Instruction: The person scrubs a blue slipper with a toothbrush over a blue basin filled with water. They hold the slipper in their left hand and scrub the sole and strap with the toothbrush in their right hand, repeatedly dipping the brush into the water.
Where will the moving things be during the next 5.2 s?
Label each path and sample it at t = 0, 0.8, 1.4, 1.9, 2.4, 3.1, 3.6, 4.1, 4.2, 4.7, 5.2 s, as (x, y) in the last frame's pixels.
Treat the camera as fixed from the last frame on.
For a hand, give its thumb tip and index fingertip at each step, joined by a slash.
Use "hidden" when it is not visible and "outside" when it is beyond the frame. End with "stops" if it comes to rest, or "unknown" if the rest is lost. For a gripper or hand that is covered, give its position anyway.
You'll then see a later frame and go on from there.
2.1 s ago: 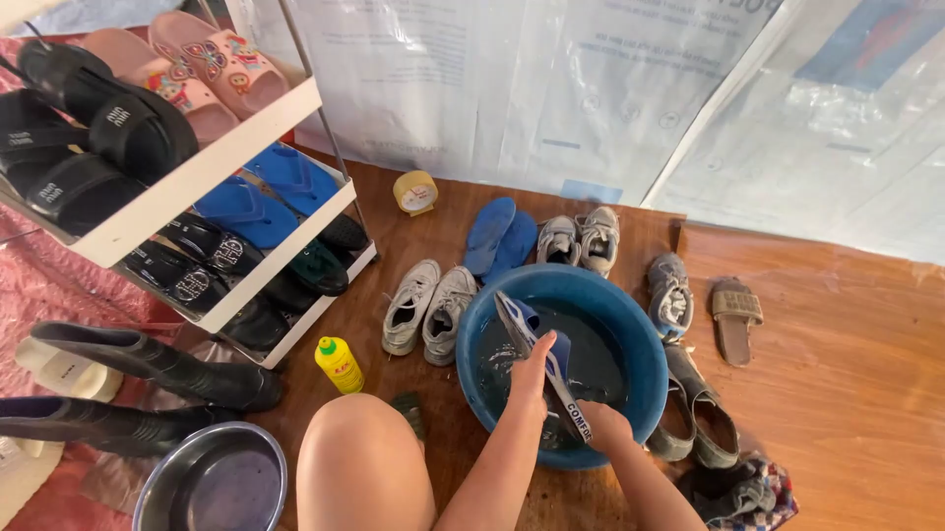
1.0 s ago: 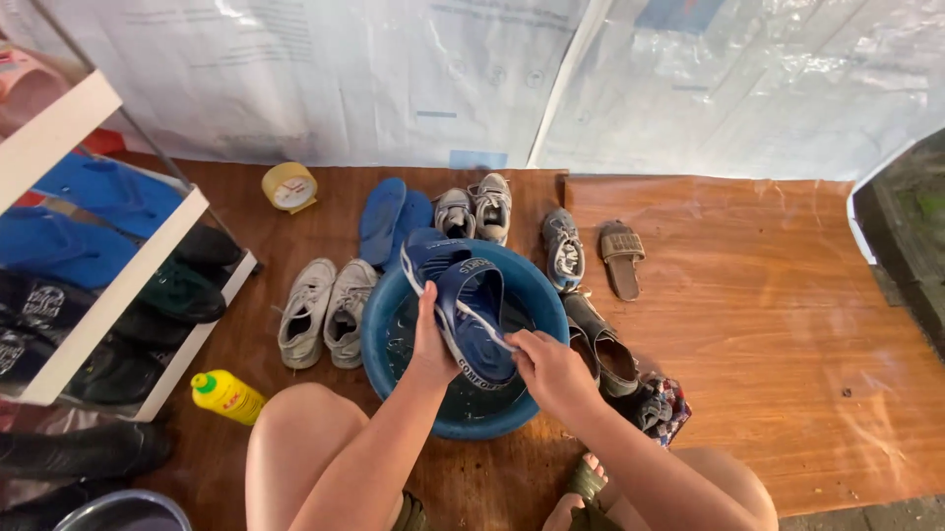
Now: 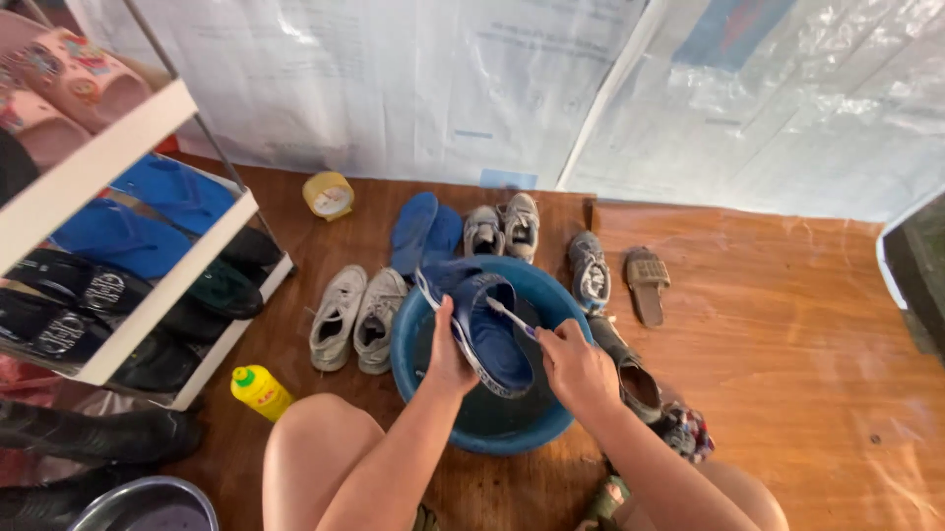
navy blue slipper: (477, 324) (487, 342) (480, 346) (481, 350) (475, 343) (474, 340) (477, 333) (461, 325) (463, 326) (472, 338) (465, 332)
white and purple toothbrush: (521, 324) (518, 350) (540, 369) (526, 359) (520, 327) (505, 365) (536, 354) (497, 365) (499, 362) (522, 334) (506, 337)
left hand: (438, 290)/(485, 297) (457, 307)/(487, 306) (446, 305)/(488, 312) (438, 306)/(490, 320) (444, 316)/(473, 322) (450, 309)/(469, 315) (444, 304)/(478, 308) (421, 297)/(457, 299) (425, 298)/(458, 300) (444, 306)/(470, 310) (433, 301)/(463, 307)
right hand: (547, 343)/(538, 337) (538, 374)/(530, 357) (575, 396)/(564, 386) (548, 378)/(545, 379) (533, 337)/(534, 329) (524, 382)/(511, 377) (539, 344)/(523, 336) (519, 392)/(505, 376) (514, 388)/(502, 362) (540, 355)/(528, 343) (528, 364)/(515, 343)

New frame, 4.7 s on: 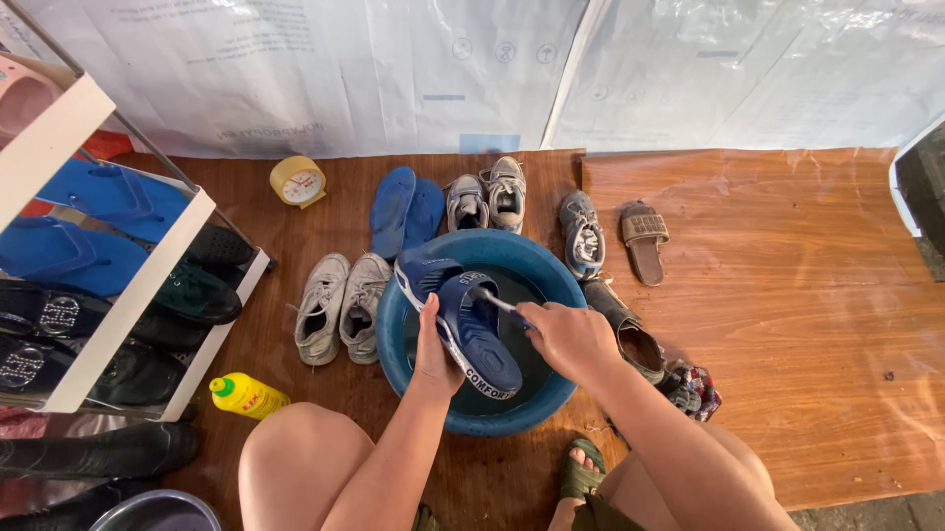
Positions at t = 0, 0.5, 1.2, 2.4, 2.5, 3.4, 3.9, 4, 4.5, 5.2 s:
navy blue slipper: (461, 319) (452, 313) (460, 312) (463, 313) (463, 313) (457, 311) (431, 296) (436, 300) (452, 306) (447, 304)
white and purple toothbrush: (512, 310) (496, 314) (504, 320) (497, 315) (480, 330) (486, 326) (511, 348) (505, 338) (478, 351) (508, 321)
left hand: (426, 288)/(457, 289) (413, 285)/(449, 286) (421, 291)/(464, 295) (412, 295)/(464, 295) (413, 296)/(464, 295) (410, 288)/(460, 291) (374, 293)/(429, 277) (379, 297)/(433, 282) (404, 298)/(449, 288) (392, 298)/(439, 285)
right hand: (534, 330)/(521, 318) (522, 341)/(506, 319) (520, 338)/(511, 323) (520, 345)/(508, 322) (502, 356)/(488, 326) (507, 353)/(494, 325) (542, 371)/(520, 345) (533, 362)/(515, 335) (500, 373)/(478, 340) (537, 344)/(515, 317)

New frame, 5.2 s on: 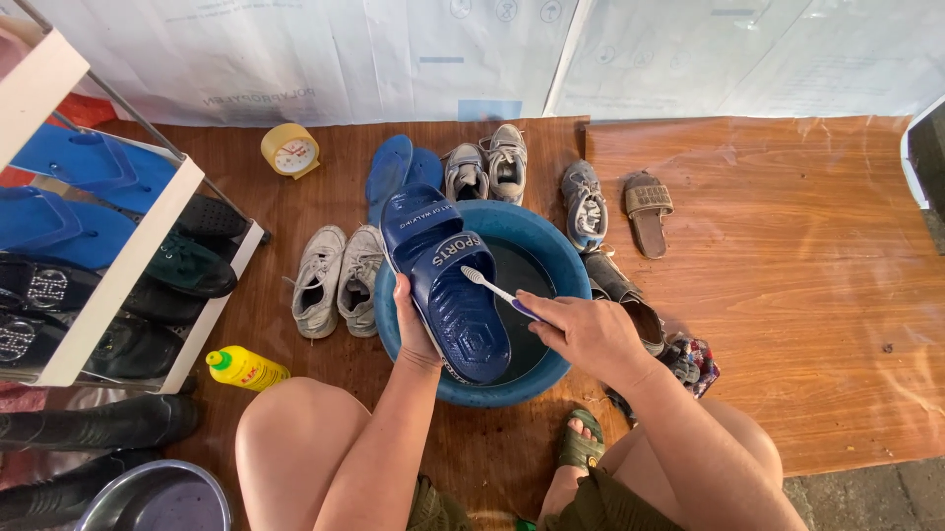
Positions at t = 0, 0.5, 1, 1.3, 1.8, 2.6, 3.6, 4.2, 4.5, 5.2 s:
navy blue slipper: (446, 280) (449, 281) (460, 288) (464, 290) (454, 292) (484, 309) (478, 308) (456, 298) (449, 294) (448, 291)
white and purple toothbrush: (509, 298) (496, 312) (493, 325) (494, 312) (500, 316) (501, 285) (501, 288) (493, 301) (492, 305) (470, 328)
left hand: (389, 274)/(438, 260) (393, 272)/(448, 261) (412, 271)/(464, 270) (421, 276)/(468, 275) (403, 274)/(454, 271) (441, 284)/(490, 284) (440, 289)/(482, 290) (411, 283)/(462, 277) (402, 282)/(449, 274) (398, 281)/(447, 281)
right hand: (539, 321)/(517, 294) (526, 332)/(503, 302) (509, 340)/(490, 307) (509, 331)/(496, 302) (523, 338)/(509, 314) (525, 313)/(516, 291) (521, 317)/(514, 293) (511, 328)/(504, 301) (515, 338)/(507, 310) (490, 354)/(480, 326)

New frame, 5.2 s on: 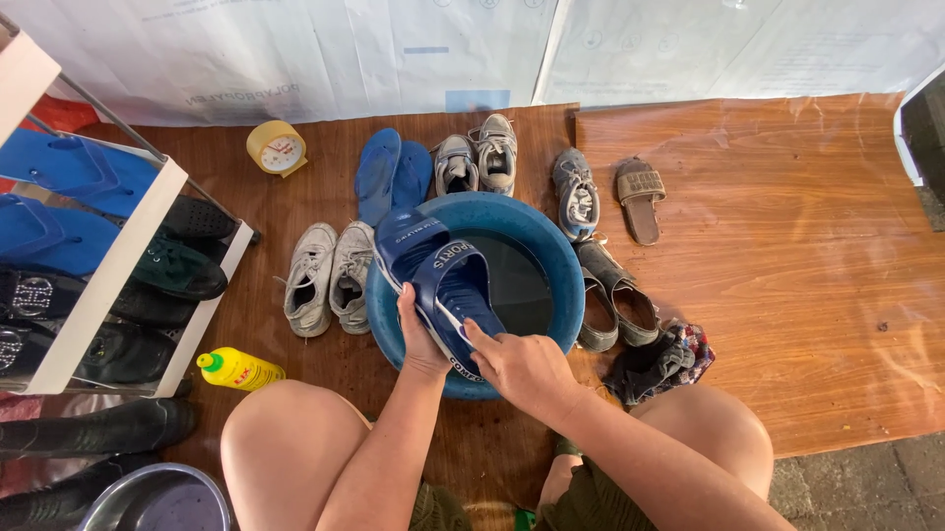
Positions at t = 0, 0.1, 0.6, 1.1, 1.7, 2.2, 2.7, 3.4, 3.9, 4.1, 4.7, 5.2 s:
navy blue slipper: (437, 289) (442, 289) (428, 282) (429, 284) (415, 281) (426, 301) (426, 308) (435, 312) (441, 301) (431, 293) (472, 278) (437, 272)
white and purple toothbrush: (459, 326) (465, 314) (487, 307) (491, 275) (478, 310) (487, 306) (518, 301) (513, 296) (508, 312) (527, 284) (520, 286) (491, 266)
left hand: (385, 280)/(435, 278) (398, 283)/(444, 277) (405, 275)/(434, 266) (410, 259)/(411, 262) (388, 262)/(410, 256) (423, 265)/(414, 288) (435, 268)/(413, 306) (440, 291)/(408, 323) (440, 276)/(415, 300) (436, 257)/(415, 294) (442, 249)/(474, 251) (426, 251)/(424, 257)
right hand: (481, 351)/(470, 323) (485, 338)/(475, 309) (512, 334)/(499, 306) (520, 309)/(507, 279) (498, 336)/(486, 308) (510, 325)/(499, 302) (529, 315)/(533, 317) (527, 309)/(532, 312) (527, 324)/(521, 322) (552, 309)/(542, 287) (548, 303)/(534, 281) (532, 286)/(505, 264)

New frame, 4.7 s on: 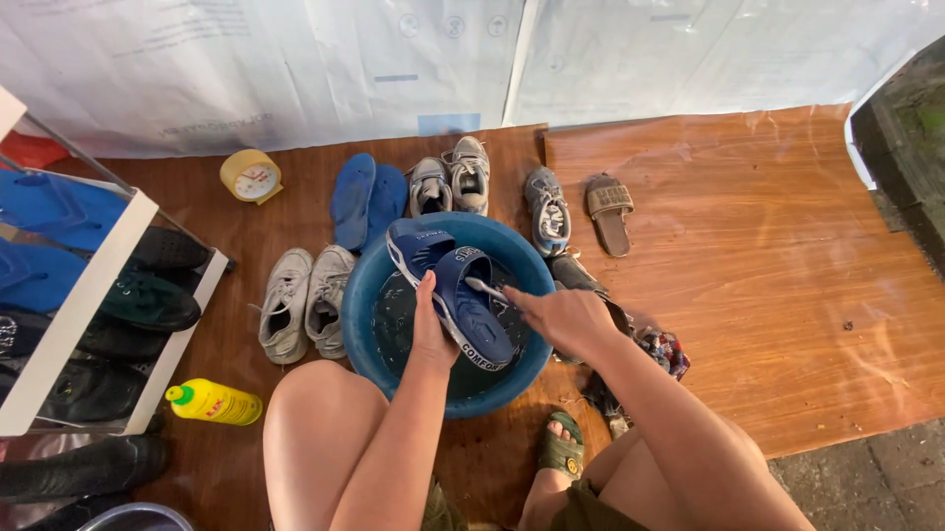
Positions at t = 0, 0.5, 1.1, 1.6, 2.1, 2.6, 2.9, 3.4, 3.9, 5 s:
navy blue slipper: (452, 291) (417, 286) (394, 288) (406, 290) (396, 282) (412, 288) (409, 289) (415, 291) (409, 290) (416, 285)
white and purple toothbrush: (499, 295) (470, 278) (462, 346) (475, 330) (472, 296) (452, 300) (448, 307) (454, 293) (442, 323) (468, 289)
left hand: (421, 263)/(453, 264) (405, 266)/(404, 272) (365, 284)/(402, 273) (369, 283)/(411, 273) (361, 280)/(400, 269) (386, 275)/(405, 274) (381, 273)/(400, 274) (378, 276)/(399, 268) (362, 279)/(392, 264) (390, 286)/(404, 275)
right hand: (528, 311)/(513, 290) (511, 295)/(484, 275) (451, 331)/(434, 312) (474, 320)/(441, 313) (506, 317)/(478, 289) (478, 326)/(456, 293) (476, 336)/(456, 304) (485, 322)/(465, 288) (479, 340)/(452, 312) (497, 319)/(476, 288)

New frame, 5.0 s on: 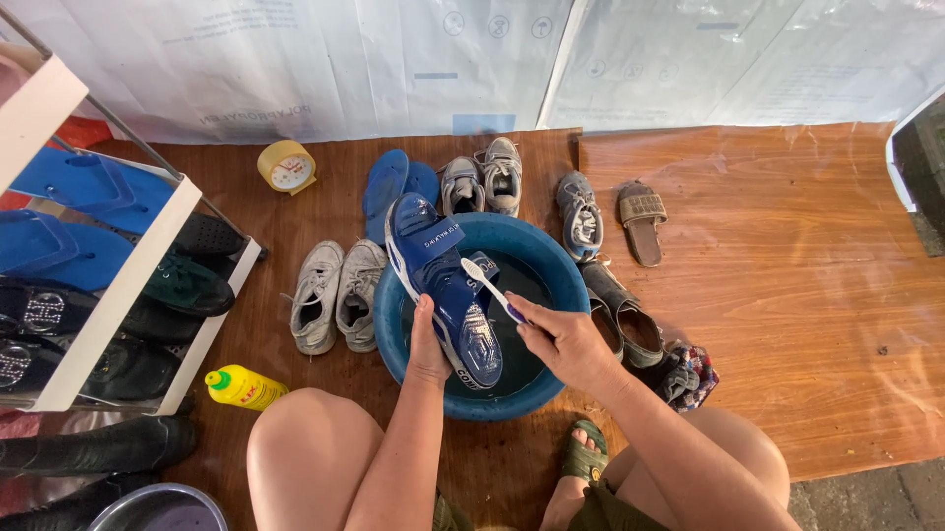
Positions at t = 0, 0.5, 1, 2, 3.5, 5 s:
navy blue slipper: (444, 289) (454, 291) (479, 300) (544, 261) (461, 263) (449, 262)
white and purple toothbrush: (499, 296) (517, 272) (517, 270) (556, 240) (488, 297) (476, 318)
left hand: (420, 289)/(432, 278) (428, 291)/(451, 282) (440, 293)/(470, 292) (492, 312)/(494, 309) (414, 304)/(458, 264) (386, 311)/(439, 269)
right hand: (527, 329)/(508, 296) (530, 311)/(528, 268) (514, 320)/(513, 281) (547, 283)/(562, 258) (509, 332)/(499, 288) (501, 347)/(485, 314)

